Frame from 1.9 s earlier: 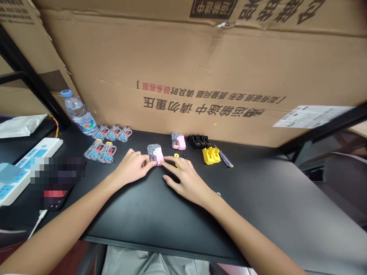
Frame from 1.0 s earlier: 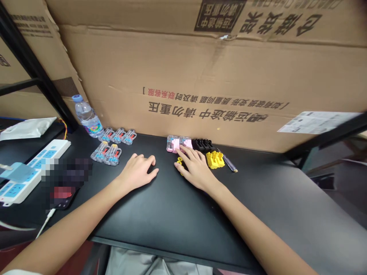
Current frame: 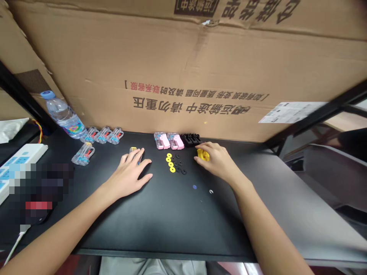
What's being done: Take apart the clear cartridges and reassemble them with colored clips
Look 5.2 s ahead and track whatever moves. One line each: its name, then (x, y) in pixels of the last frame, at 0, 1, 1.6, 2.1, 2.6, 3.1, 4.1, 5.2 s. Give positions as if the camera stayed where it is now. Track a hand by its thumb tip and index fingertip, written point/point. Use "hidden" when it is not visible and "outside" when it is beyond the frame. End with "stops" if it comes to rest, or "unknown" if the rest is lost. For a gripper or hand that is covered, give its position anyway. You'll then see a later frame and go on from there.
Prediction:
yellow plastic clip: (201, 154) (176, 165) (157, 175) (156, 175) (157, 175) (156, 175) (157, 169) (152, 169)
small yellow disc: (173, 170) hidden (172, 169) (167, 168) (162, 170) (162, 169) hidden hidden
small yellow disc: (171, 164) (171, 164) (171, 164) (171, 164) hidden hidden hidden (164, 173)
left hand: (150, 173)/(150, 163) (155, 175)/(155, 152) (158, 186)/(159, 165) (157, 186)/(159, 165) (157, 184)/(163, 165) (157, 183)/(164, 165) (161, 181)/(164, 155) (156, 180)/(156, 161)
right hand: (197, 157)/(194, 148) (176, 159)/(176, 151) (175, 168)/(173, 170) (167, 169)/(166, 172) (160, 174)/(165, 173) (159, 173)/(160, 174) (159, 172)/(161, 173) (164, 173)/(164, 173)

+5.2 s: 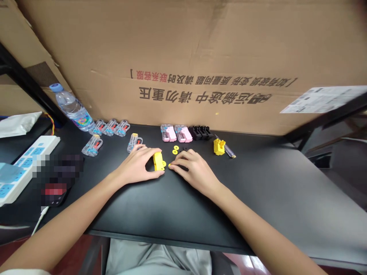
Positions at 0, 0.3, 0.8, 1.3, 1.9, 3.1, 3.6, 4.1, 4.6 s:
clear cartridge with yellow tip: (135, 143) (135, 143) (135, 143) (135, 143) (135, 143) (135, 143) (145, 154) (156, 157) (158, 161)
yellow plastic clip: (158, 161) (157, 161) (159, 163) (159, 163) (161, 165) (172, 162) (173, 159) (176, 153) (176, 163)
left hand: (163, 172)/(162, 153) (162, 171)/(161, 152) (163, 174)/(163, 154) (163, 175)/(164, 155) (164, 177)/(166, 155) (160, 178)/(161, 144) (154, 167)/(150, 145) (159, 167)/(165, 149) (160, 170)/(165, 146)
right hand: (171, 165)/(170, 166) (169, 168)/(170, 170) (167, 163)/(167, 165) (163, 164)/(163, 163) (163, 166)/(167, 155) (171, 164)/(164, 160) (169, 163)/(165, 156) (171, 160)/(171, 152) (169, 171)/(179, 165)

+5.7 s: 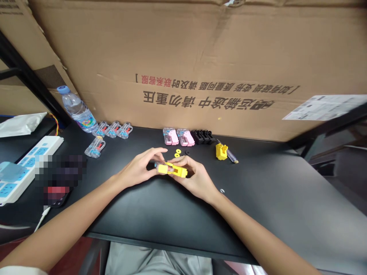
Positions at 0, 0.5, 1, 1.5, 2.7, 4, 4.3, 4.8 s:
clear cartridge with yellow tip: (164, 168) (164, 159) (166, 166) (169, 154) (167, 156) (155, 136) stops
clear cartridge with yellow tip: (95, 147) (95, 147) (95, 147) (95, 147) (95, 147) (95, 147) (95, 147) (124, 147)
yellow plastic clip: (178, 170) (178, 161) (175, 164) (174, 161) (175, 161) (159, 138) stops
left hand: (163, 171)/(168, 152) (165, 171)/(165, 145) (159, 161)/(169, 145) (165, 165)/(165, 158) (170, 169)/(162, 175) (160, 159)/(158, 142) (142, 148)/(137, 130) (144, 158)/(139, 143)
right hand: (168, 174)/(174, 169) (171, 169)/(173, 161) (173, 165)/(167, 152) (175, 167)/(171, 160) (174, 164)/(174, 170) (170, 170)/(166, 167) (171, 169)/(167, 168) (224, 140)/(224, 143)

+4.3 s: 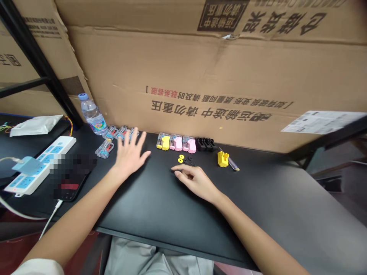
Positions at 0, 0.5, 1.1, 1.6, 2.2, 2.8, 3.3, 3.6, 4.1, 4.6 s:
clear cartridge with yellow tip: (104, 149) (131, 149) (143, 153) stops
yellow plastic clip: (223, 159) (223, 159) (214, 159) (206, 155) (172, 170) (173, 177) (170, 175) (169, 175) (171, 173) (167, 170)
small yellow disc: (180, 160) (180, 160) (180, 160) (180, 160) (180, 160) (178, 166) (173, 169) (172, 170) hidden hidden
left hand: (148, 152)/(144, 134) (149, 161)/(145, 147) (130, 150)/(114, 136) (149, 157)/(149, 142) (172, 183)/(173, 161) (172, 188)/(175, 168) (169, 183)/(173, 166) (168, 183)/(174, 166) (169, 182)/(175, 166) (166, 179)/(169, 163)
right hand: (175, 172)/(171, 172) (225, 148)/(226, 151) (216, 158)/(217, 159) (210, 152)/(210, 154) (176, 166)/(174, 170) (178, 169)/(175, 169) (176, 168)/(173, 167) (172, 169)/(171, 169) (174, 166)/(177, 162) (176, 168)/(169, 168)

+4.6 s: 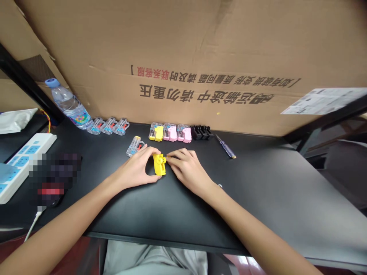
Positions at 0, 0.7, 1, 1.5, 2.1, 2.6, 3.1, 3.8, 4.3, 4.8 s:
clear cartridge with yellow tip: (135, 147) (135, 147) (135, 147) (135, 147) (135, 147) (135, 147) (135, 144) (147, 148) (154, 157) (157, 159)
yellow plastic clip: (159, 165) (160, 165) (161, 167) (162, 168) (163, 171) (163, 165) (175, 155) (173, 159) (174, 161) (174, 163)
small yellow disc: (173, 153) (167, 161) (169, 161) (166, 164) (169, 168) (165, 160) (176, 150) (165, 163) stops
left hand: (160, 174)/(162, 156) (160, 175)/(164, 157) (160, 175)/(164, 158) (159, 176)/(168, 159) (158, 175)/(173, 164) (165, 175)/(167, 156) (141, 151)/(140, 134) (146, 154)/(147, 139) (155, 165)/(157, 152) (161, 171)/(158, 160)
right hand: (170, 161)/(163, 160) (171, 163)/(167, 165) (168, 163)/(169, 158) (168, 161)/(169, 155) (167, 166)/(168, 153) (167, 162)/(165, 152) (170, 158)/(169, 158) (166, 164)/(165, 158) (166, 168)/(171, 161) (166, 171)/(177, 166)

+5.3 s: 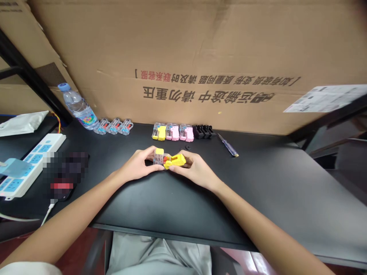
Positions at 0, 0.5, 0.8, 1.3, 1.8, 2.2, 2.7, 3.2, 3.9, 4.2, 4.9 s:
clear cartridge with yellow tip: (161, 157) (161, 158) (162, 159) (164, 161) (163, 154) (164, 144) (163, 139) (164, 140) (137, 137) (140, 136) (146, 130)
yellow plastic clip: (176, 160) (176, 162) (176, 162) (175, 160) (171, 158) (170, 150) (176, 147) (173, 148) (142, 139) (145, 139) (150, 132)
small yellow disc: (167, 165) (168, 165) (167, 165) (170, 161) (168, 154) (166, 148) (170, 146) (168, 147) hidden hidden hidden
left hand: (166, 170)/(162, 157) (168, 170)/(162, 159) (166, 171)/(163, 160) (157, 156)/(166, 144) (164, 162)/(167, 156) (166, 157)/(165, 154) (163, 153)/(161, 153) (162, 151)/(160, 152) (138, 141)/(138, 141) (139, 140)/(139, 132) (154, 152)/(151, 135)
right hand: (168, 168)/(177, 164) (168, 169)/(177, 166) (168, 170)/(174, 166) (171, 161)/(167, 149) (175, 155)/(165, 154) (171, 156)/(169, 157) (175, 153)/(174, 155) (175, 153)/(173, 153) (174, 156)/(171, 152) (173, 159)/(169, 159) (183, 146)/(182, 139)

